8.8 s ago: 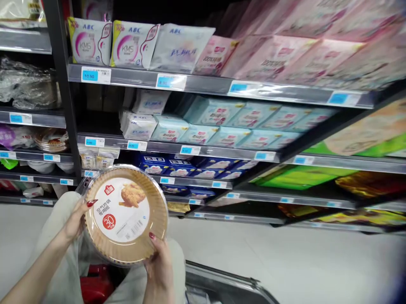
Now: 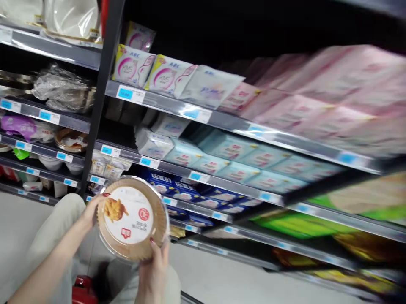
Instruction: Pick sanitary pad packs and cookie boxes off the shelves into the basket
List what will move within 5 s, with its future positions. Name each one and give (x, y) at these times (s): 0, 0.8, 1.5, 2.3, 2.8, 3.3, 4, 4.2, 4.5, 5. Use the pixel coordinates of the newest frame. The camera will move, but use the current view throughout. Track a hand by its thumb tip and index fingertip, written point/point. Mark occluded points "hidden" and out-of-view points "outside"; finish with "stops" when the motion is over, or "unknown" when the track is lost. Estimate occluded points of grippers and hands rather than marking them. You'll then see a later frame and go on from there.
round pack of air fryer paper liners: (133, 219) (119, 265) (133, 220) (138, 209) (129, 206) (120, 202) (141, 214) (170, 265) (157, 242) (141, 215)
left hand: (110, 197)/(109, 197) (91, 196)/(107, 195) (117, 201)/(115, 198) (114, 192)/(116, 193) unknown
right hand: (154, 236)/(162, 225) (150, 249)/(146, 240) (167, 248)/(161, 236) (144, 237)/(162, 230) unknown

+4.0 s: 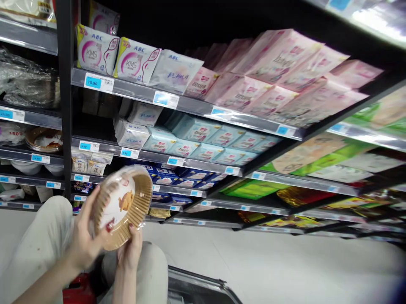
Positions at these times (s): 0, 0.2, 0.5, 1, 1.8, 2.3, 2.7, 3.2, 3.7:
round pack of air fryer paper liners: (122, 206) (149, 250) (137, 230) (122, 206) (123, 253) (127, 220) (125, 213) (120, 223) (120, 222)
left hand: (108, 222)/(101, 189) (141, 277)/(156, 263) unknown

